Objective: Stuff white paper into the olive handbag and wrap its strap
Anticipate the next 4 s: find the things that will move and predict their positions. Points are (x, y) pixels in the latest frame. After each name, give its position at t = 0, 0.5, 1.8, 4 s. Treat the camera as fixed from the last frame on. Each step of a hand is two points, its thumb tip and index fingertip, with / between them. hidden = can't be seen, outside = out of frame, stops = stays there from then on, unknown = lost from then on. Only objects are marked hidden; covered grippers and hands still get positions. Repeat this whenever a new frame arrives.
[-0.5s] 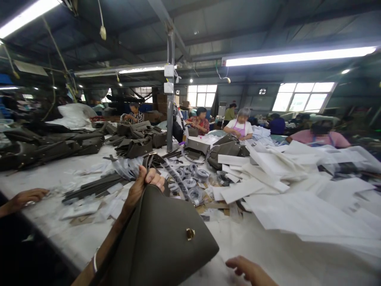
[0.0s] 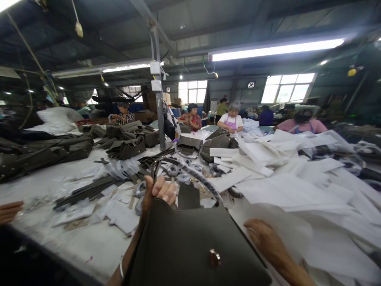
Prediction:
olive handbag: (193, 250) (220, 266) (224, 264) (209, 249)
left hand: (151, 175)/(158, 193) (189, 219)/(185, 206) outside/(213, 259) (205, 273)/(206, 262)
right hand: (249, 229)/(243, 227) (249, 231)/(245, 230) outside/(242, 270) (219, 263)/(208, 250)

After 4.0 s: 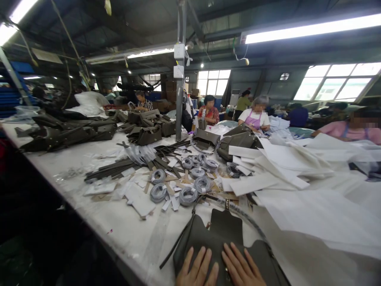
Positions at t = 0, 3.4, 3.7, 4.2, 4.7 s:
olive handbag: (221, 254) (209, 246) (220, 274) (224, 282) (227, 283)
white paper sheet: hidden (294, 234) (258, 264) (232, 248) (237, 258)
left hand: (216, 278)/(218, 267) (208, 249)/(217, 238) (204, 232)/(203, 220) (193, 233)/(197, 211) (193, 239)/(199, 238)
right hand: (232, 272)/(220, 254) (240, 231)/(229, 220) (206, 285)/(202, 245) outside/(229, 249) outside/(223, 261)

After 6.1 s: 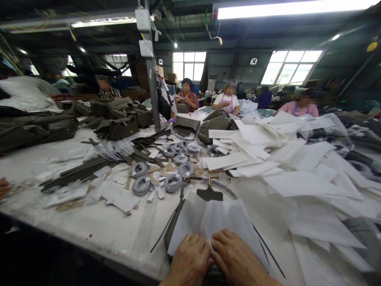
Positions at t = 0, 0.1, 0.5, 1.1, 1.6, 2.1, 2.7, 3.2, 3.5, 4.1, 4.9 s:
olive handbag: (210, 242) (209, 242) (207, 239) (210, 234) (211, 233) (214, 235) (212, 230) (211, 225) (211, 222) (214, 236) (215, 241)
white paper sheet: (214, 229) (214, 228) (212, 228) (216, 227) (215, 229) (216, 233) (215, 231) (213, 228) (212, 225) (212, 240) (215, 238)
left hand: (215, 255)/(209, 253) (215, 255)/(209, 254) (206, 251)/(207, 253) (204, 231)/(209, 229) (210, 231)/(208, 212) (208, 239)/(207, 212) (207, 210)/(205, 212) (202, 206)/(203, 209) (199, 205)/(196, 190) (196, 209)/(201, 207) (200, 222)/(209, 227)
right hand: (214, 253)/(211, 254) (215, 254)/(211, 255) (216, 237)/(213, 242) (214, 240)/(214, 238) (210, 234)/(210, 214) (209, 240)/(207, 213) (210, 238)/(208, 211) (206, 219)/(210, 215) (207, 214)/(211, 217) (223, 210)/(227, 194) (214, 225)/(215, 229)

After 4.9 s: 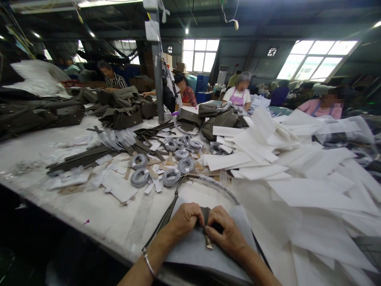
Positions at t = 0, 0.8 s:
left hand: (195, 221)/(204, 228) (208, 268)/(215, 252)

